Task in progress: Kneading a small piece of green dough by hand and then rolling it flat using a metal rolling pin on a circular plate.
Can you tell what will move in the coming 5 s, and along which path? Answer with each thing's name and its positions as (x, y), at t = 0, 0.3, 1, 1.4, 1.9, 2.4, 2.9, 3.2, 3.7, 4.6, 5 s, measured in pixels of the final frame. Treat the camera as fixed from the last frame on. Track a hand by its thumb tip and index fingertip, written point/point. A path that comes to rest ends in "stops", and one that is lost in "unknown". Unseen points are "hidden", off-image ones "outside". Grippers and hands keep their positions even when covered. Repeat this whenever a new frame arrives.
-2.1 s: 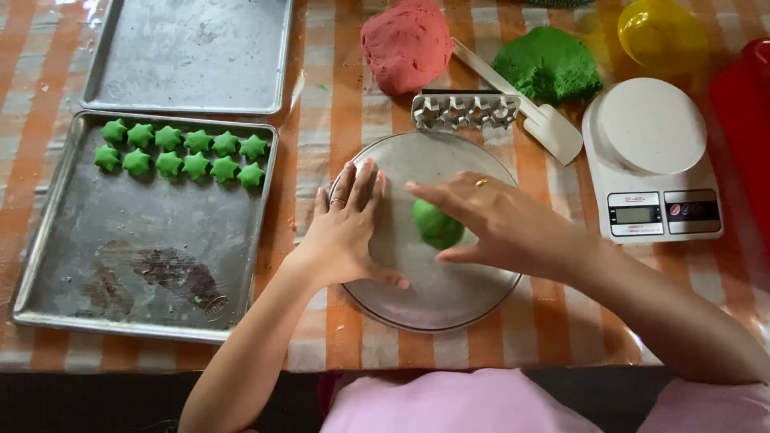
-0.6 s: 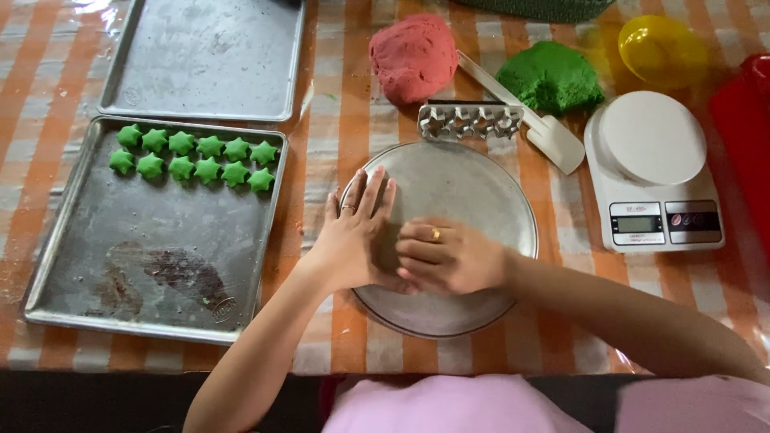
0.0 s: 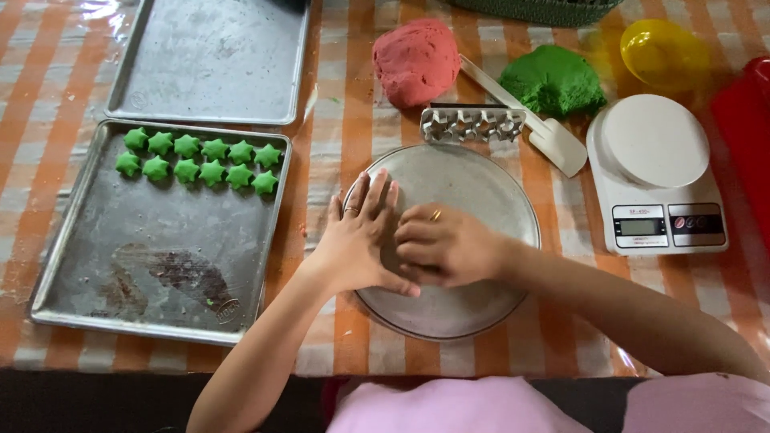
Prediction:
small green dough ball: hidden (455, 211) (461, 226) (452, 241) (451, 238) (435, 233) stops
left hand: (421, 300)/(393, 188) (420, 301)/(394, 187) (421, 302)/(392, 188) (421, 302)/(392, 188) (421, 302)/(392, 188) (430, 295)/(423, 179) (435, 265)/(433, 185) (438, 257)/(433, 200) (427, 236)/(428, 224) (422, 236)/(418, 231) (423, 230)/(423, 229)
right hand: (397, 278)/(402, 260) (432, 233)/(432, 190) (440, 253)/(437, 201) (452, 270)/(438, 216) (464, 230)/(456, 217) (463, 238)/(430, 205) (436, 237)/(435, 227) (446, 216)/(444, 211) (440, 225)/(439, 225) (469, 183)/(461, 174) (468, 190)/(464, 179)

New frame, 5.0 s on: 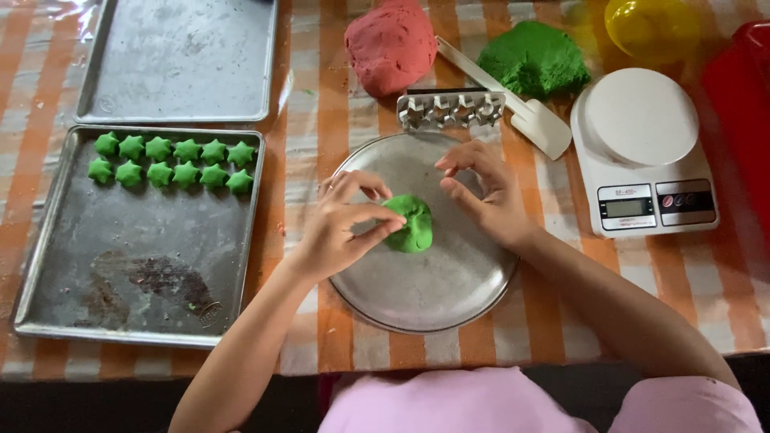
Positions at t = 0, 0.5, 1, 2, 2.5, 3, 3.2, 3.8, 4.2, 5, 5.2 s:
small green dough ball: (408, 224) (408, 223) (404, 225) (410, 227) (407, 228) (408, 229) (403, 214) (421, 240) (421, 231) (414, 215) (415, 232)
left hand: (399, 223)/(400, 222) (397, 226)/(396, 221) (406, 252)/(419, 204) (416, 258)/(411, 194) (413, 258)/(406, 197) (412, 255)/(413, 196) (409, 234)/(401, 191) (430, 258)/(427, 216) (417, 285)/(379, 168) stops
right hand: (444, 179)/(440, 168) (438, 192)/(442, 188) (412, 245)/(435, 246) (429, 227)/(431, 207) (426, 218)/(428, 217) (431, 217)/(431, 212) (428, 239)/(421, 184) (421, 237)/(393, 207) (407, 257)/(399, 213) (386, 251)/(387, 230) (410, 236)/(391, 221)

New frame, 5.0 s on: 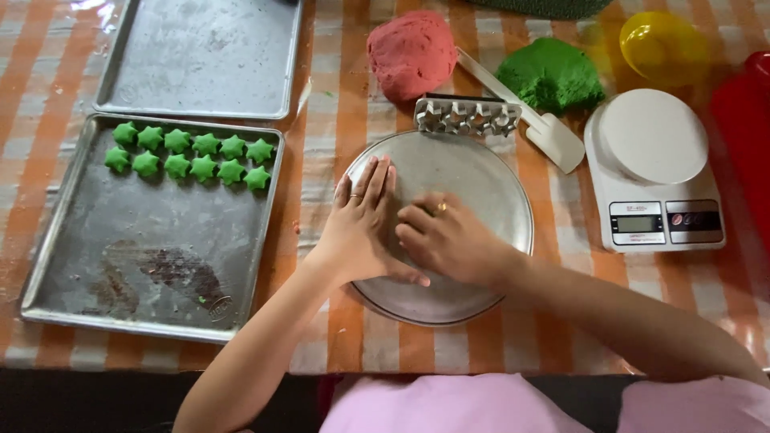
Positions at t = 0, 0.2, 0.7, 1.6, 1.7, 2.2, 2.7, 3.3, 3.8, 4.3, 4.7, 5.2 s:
small green dough ball: (431, 219) (435, 235) (435, 225) (427, 224) (426, 224) (422, 223) (419, 222) (422, 233) (427, 226) (453, 251) (457, 228) (449, 237)
right hand: (401, 253)/(403, 233) (431, 239)/(411, 223) (412, 248)/(419, 219) (387, 236)/(370, 189) (369, 231)/(362, 179) (404, 241)/(401, 209) (386, 238)/(395, 214) (397, 241)/(405, 230) (407, 247)/(412, 207) (422, 237)/(421, 234) (422, 238)/(434, 223) (438, 289)/(421, 269)

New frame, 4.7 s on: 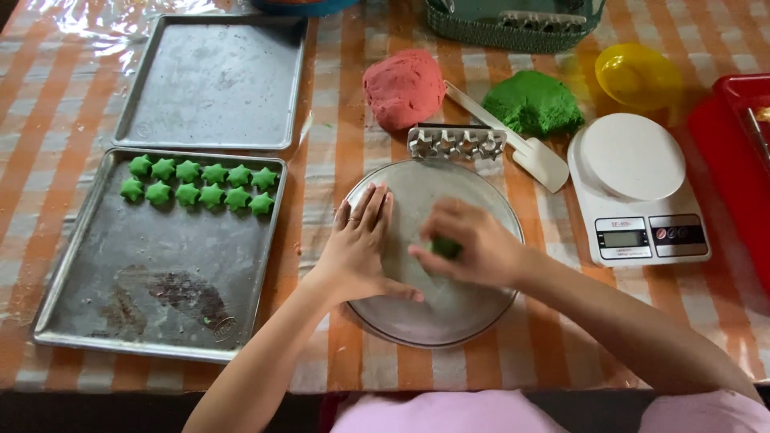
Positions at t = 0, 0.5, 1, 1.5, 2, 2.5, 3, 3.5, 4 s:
small green dough ball: (446, 245) (440, 255) (434, 263) (428, 272) (453, 225) (454, 229) (456, 223) (446, 241) (437, 242)
right hand: (413, 256)/(425, 242) (429, 304)/(413, 286) (410, 288)/(414, 274) (407, 282)/(417, 260) (428, 231)/(428, 222) (421, 236)/(426, 230) (426, 218)/(432, 213) (427, 238)/(424, 204) (418, 253)/(410, 230)

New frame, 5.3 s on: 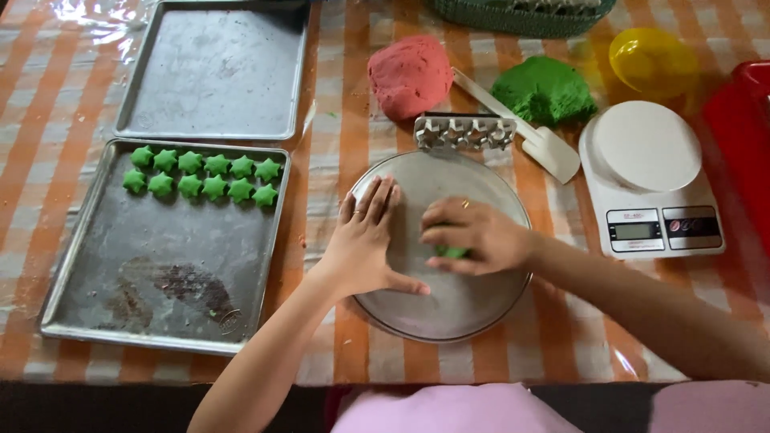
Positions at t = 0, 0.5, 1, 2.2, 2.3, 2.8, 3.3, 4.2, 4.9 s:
small green dough ball: (452, 245) (439, 247) (433, 234) hidden hidden hidden (417, 242) (420, 232) (439, 228)
left hand: (429, 297)/(396, 189) (429, 300)/(395, 191) (426, 300)/(394, 192) (410, 280)/(395, 190) (411, 288)/(395, 193) (415, 285)/(397, 190) (418, 290)/(397, 191) (429, 302)/(395, 193) (423, 295)/(395, 192)
right hand: (429, 266)/(422, 243) (417, 268)/(407, 241) (403, 250)/(416, 227) (392, 267)/(407, 229) (395, 278)/(402, 243) (407, 267)/(409, 252) (398, 256)/(402, 244) (385, 196)/(406, 203) (394, 270)/(394, 262)

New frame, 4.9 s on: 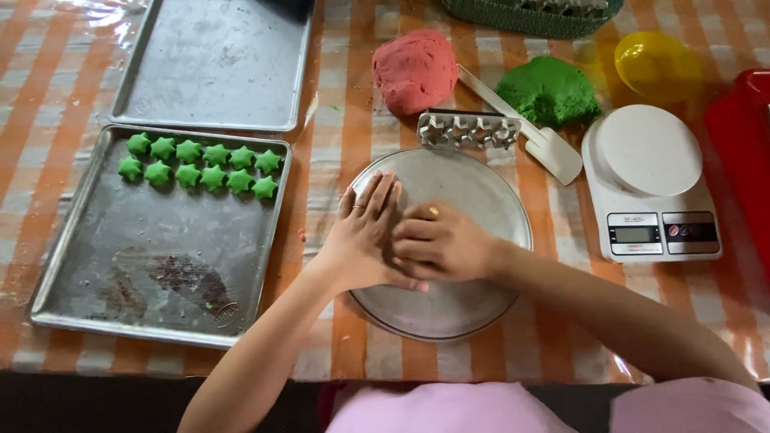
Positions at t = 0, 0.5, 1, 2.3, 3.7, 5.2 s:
small green dough ball: (442, 225) (454, 223) (443, 243) (439, 267) (437, 250) (448, 234)
right hand: (396, 265)/(395, 258) (422, 232)/(436, 207) (420, 244)/(418, 234) (411, 260)/(421, 253) (415, 256)/(403, 251) (431, 220)/(431, 210)

